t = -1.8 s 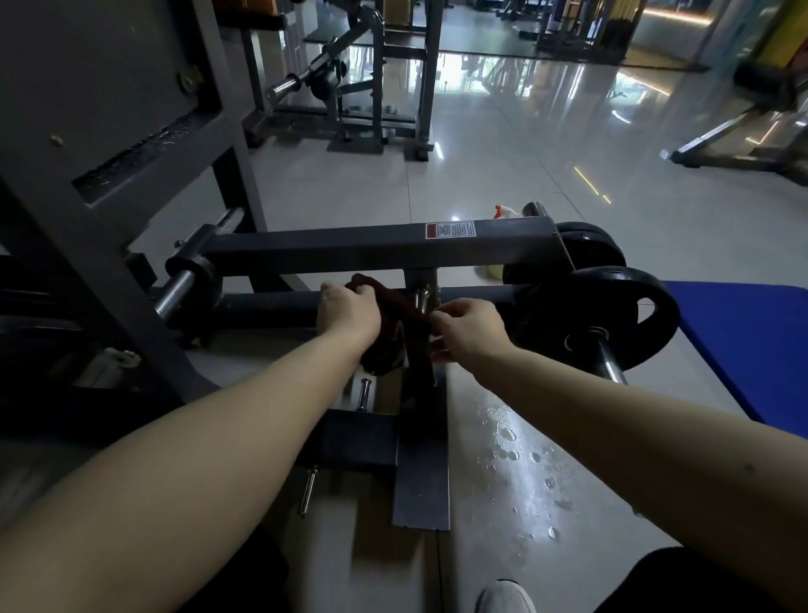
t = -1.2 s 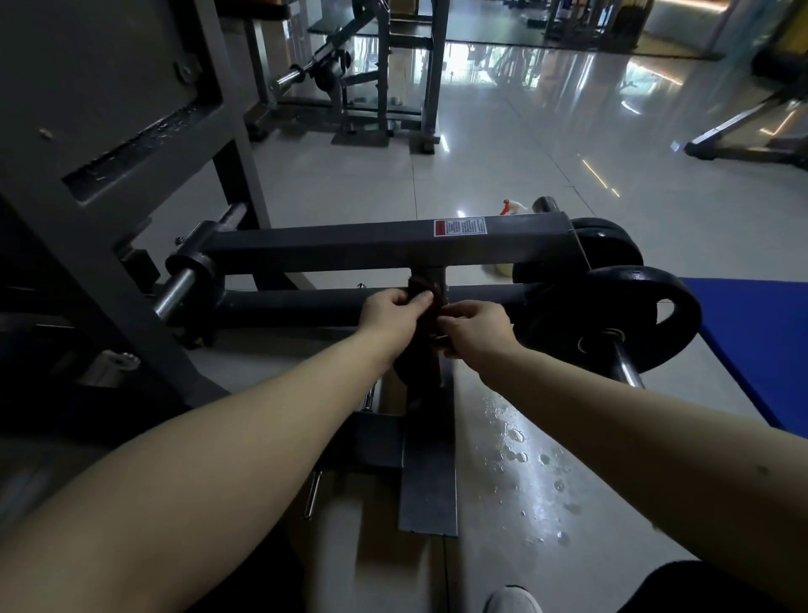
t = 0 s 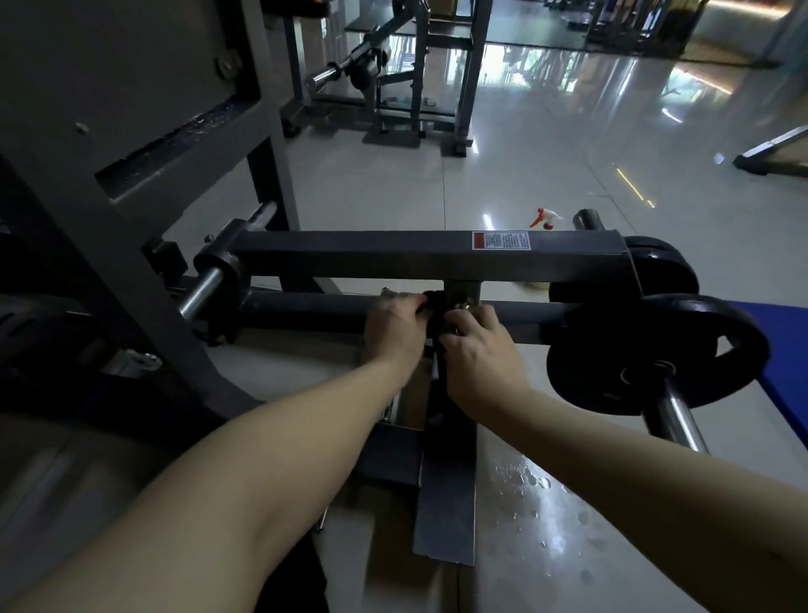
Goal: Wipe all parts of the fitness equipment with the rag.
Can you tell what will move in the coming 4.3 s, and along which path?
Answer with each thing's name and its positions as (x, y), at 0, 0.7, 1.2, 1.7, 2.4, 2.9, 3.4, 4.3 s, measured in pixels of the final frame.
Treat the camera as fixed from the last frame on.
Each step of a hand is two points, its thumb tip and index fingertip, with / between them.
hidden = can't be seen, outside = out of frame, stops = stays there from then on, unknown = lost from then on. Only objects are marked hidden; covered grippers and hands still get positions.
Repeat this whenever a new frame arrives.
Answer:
dark red-brown rag: (429, 306) (369, 297) (408, 303) (382, 295) (299, 292) (267, 295) (345, 303) (327, 303)
left hand: (426, 306)/(426, 304) (366, 311)/(362, 297) (429, 333)/(433, 308) (394, 319)/(391, 293) (312, 311)/(303, 295) (277, 313)/(266, 297) (343, 328)/(345, 295) (316, 320)/(324, 301)
right hand: (450, 361)/(450, 357) (452, 369)/(448, 355) (448, 360)/(445, 355) (450, 366)/(447, 359) (453, 372)/(447, 356) (453, 371)/(444, 353) (453, 373)/(442, 355) (452, 380)/(437, 348)

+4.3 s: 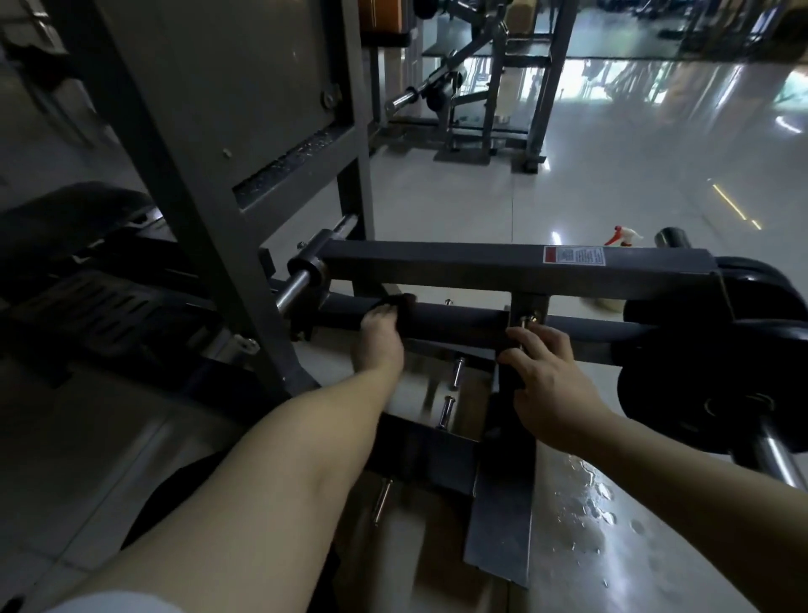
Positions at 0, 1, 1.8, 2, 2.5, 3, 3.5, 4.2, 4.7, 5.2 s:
dark red-brown rag: (396, 307) (415, 332) (450, 339) (483, 343) (398, 344) (461, 428) (515, 452) (587, 367) (571, 358) (540, 442)
left hand: (386, 322)/(394, 305) (414, 333)/(402, 313) (449, 341)/(448, 323) (484, 349)/(485, 343) (396, 329)/(391, 316) (463, 418)/(468, 397) (508, 446)/(509, 420) (531, 363)/(532, 343) (529, 359)/(529, 349) (511, 381)/(523, 342)
right hand: (515, 390)/(501, 357) (516, 394)/(507, 372) (521, 392)/(507, 370) (518, 395)/(504, 370) (518, 391)/(499, 355) (539, 412)/(536, 372) (523, 408)/(492, 421) (574, 357)/(583, 360) (557, 358)/(566, 363) (535, 420)/(544, 430)

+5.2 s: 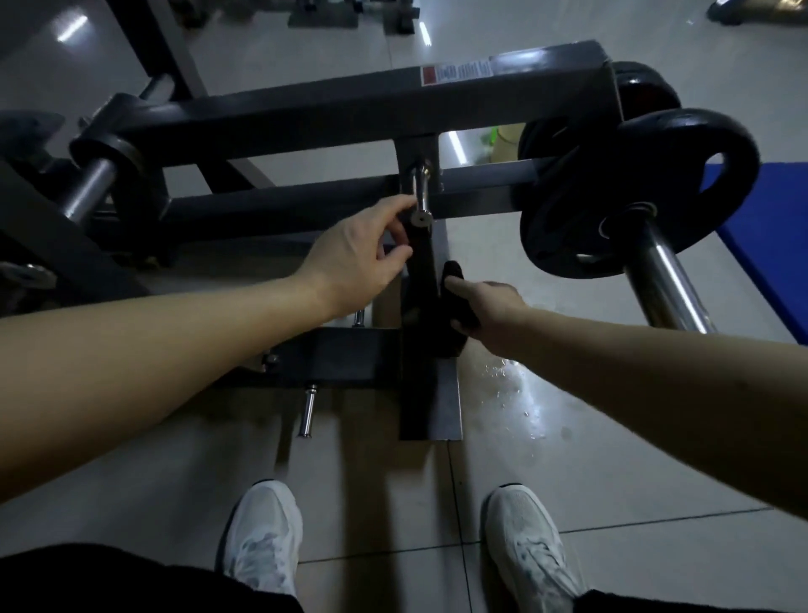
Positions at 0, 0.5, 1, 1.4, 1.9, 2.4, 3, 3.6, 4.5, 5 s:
dark red-brown rag: (453, 310) (420, 391) (438, 388) (420, 346) (419, 322) (416, 319) (433, 319) (415, 327) (350, 369) (313, 373)
left hand: (409, 248)/(415, 200) (419, 376)/(419, 359) (422, 369)/(414, 357) (384, 351)/(378, 329) (367, 367)/(364, 332) (360, 372)/(358, 335) (354, 374)/(353, 338) (334, 380)/(337, 345) (304, 442)/(309, 418) (295, 462)/(305, 407)
right hand: (445, 289)/(455, 297) (430, 386)/(419, 380) (457, 376)/(460, 360) (419, 363)/(421, 325) (418, 337)/(414, 314) (419, 332)/(409, 309) (440, 332)/(424, 311) (420, 336)/(410, 310) (375, 380)/(352, 361) (332, 380)/(310, 373)

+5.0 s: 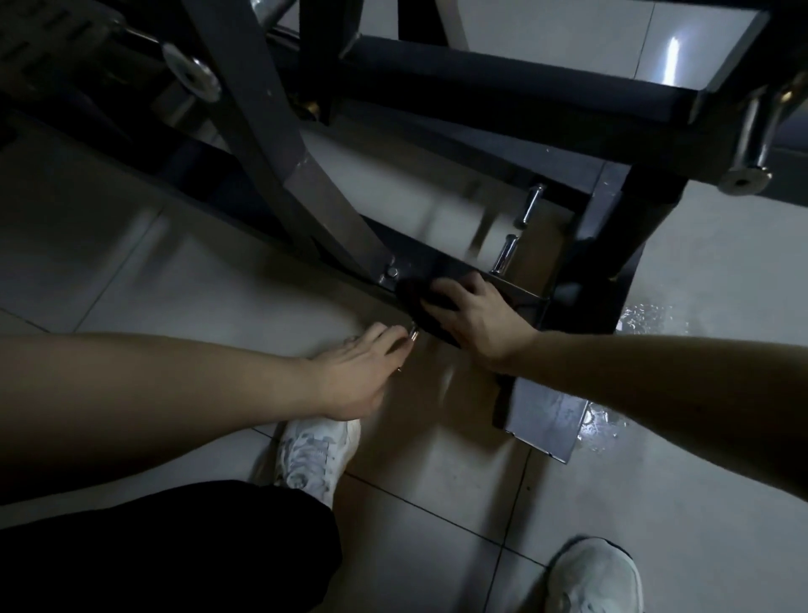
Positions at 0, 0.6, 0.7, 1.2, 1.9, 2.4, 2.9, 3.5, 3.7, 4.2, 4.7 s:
dark red-brown rag: (432, 303) (432, 273) (418, 259) (466, 297) (442, 260) (394, 254) (414, 287) (425, 283) (432, 319) (387, 368) (382, 379)
left hand: (381, 386)/(411, 335) (385, 380)/(415, 332) (383, 381)/(411, 334) (377, 381)/(411, 333) (372, 381)/(408, 333) (368, 384)/(401, 339) (367, 383)/(404, 334) (365, 381)/(405, 335) (380, 381)/(397, 353) (384, 358)/(382, 359) (379, 366)/(382, 349)
right hand: (449, 321)/(428, 302) (440, 281)/(430, 255) (421, 252)/(409, 222) (477, 313)/(452, 293) (457, 251)/(445, 241) (389, 259)/(363, 240) (426, 303)/(403, 278) (435, 303)/(420, 282) (440, 340)/(424, 316) (402, 336)/(407, 342) (391, 354)/(399, 363)

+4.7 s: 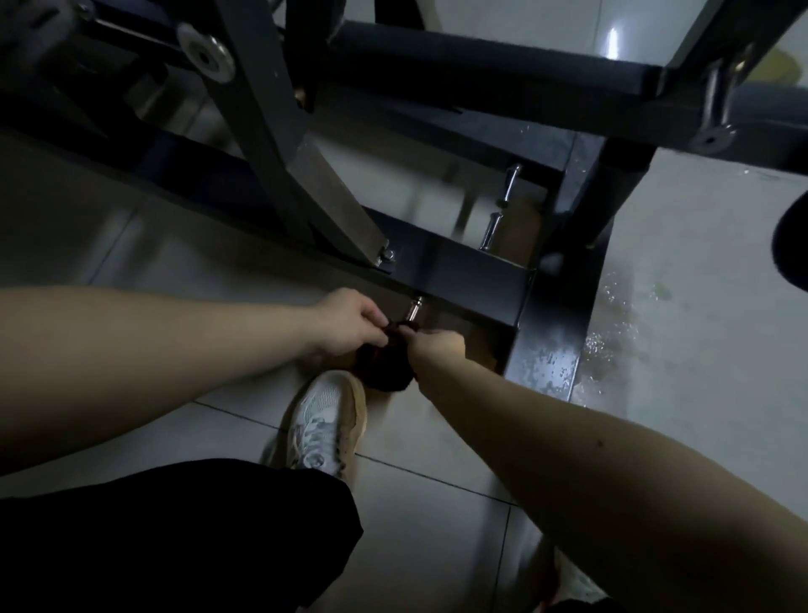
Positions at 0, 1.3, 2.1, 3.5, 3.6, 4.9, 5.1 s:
dark red-brown rag: (388, 356) outside hidden hidden hidden hidden hidden
right hand: (394, 332)/(402, 341) outside unknown

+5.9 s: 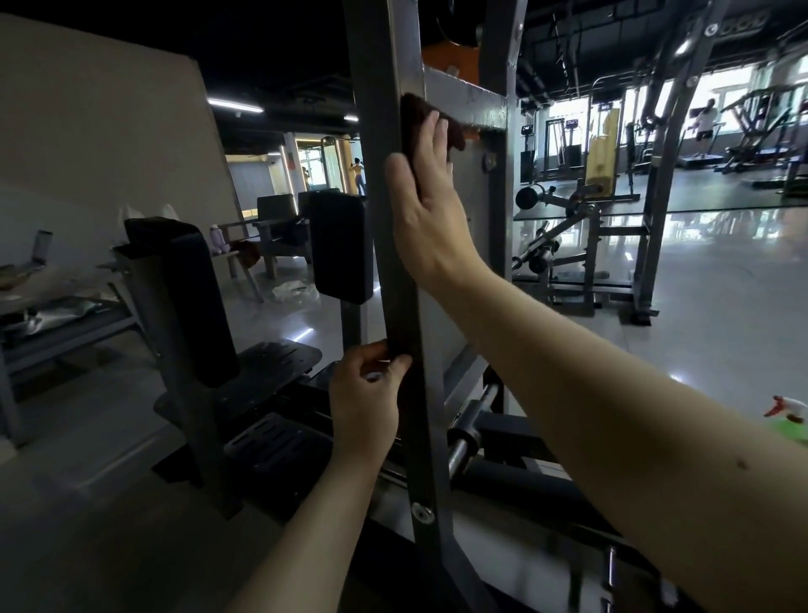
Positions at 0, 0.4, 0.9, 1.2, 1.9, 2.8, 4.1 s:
dark red-brown rag: (424, 139) (430, 280) (445, 442) (438, 375) (442, 490) (447, 539) (484, 591)
left hand: (404, 356)/(398, 346) (395, 367)/(395, 361) (401, 382)/(394, 377) (403, 392)/(399, 388) (408, 430)/(399, 426) (417, 444)/(403, 439) (431, 460)/(405, 451)
right hand: (400, 159)/(437, 119) (415, 306)/(436, 249) (430, 455)/(431, 424) (437, 400)/(442, 359) (444, 499)/(444, 467) (442, 552)/(454, 529) (485, 598)/(483, 588)

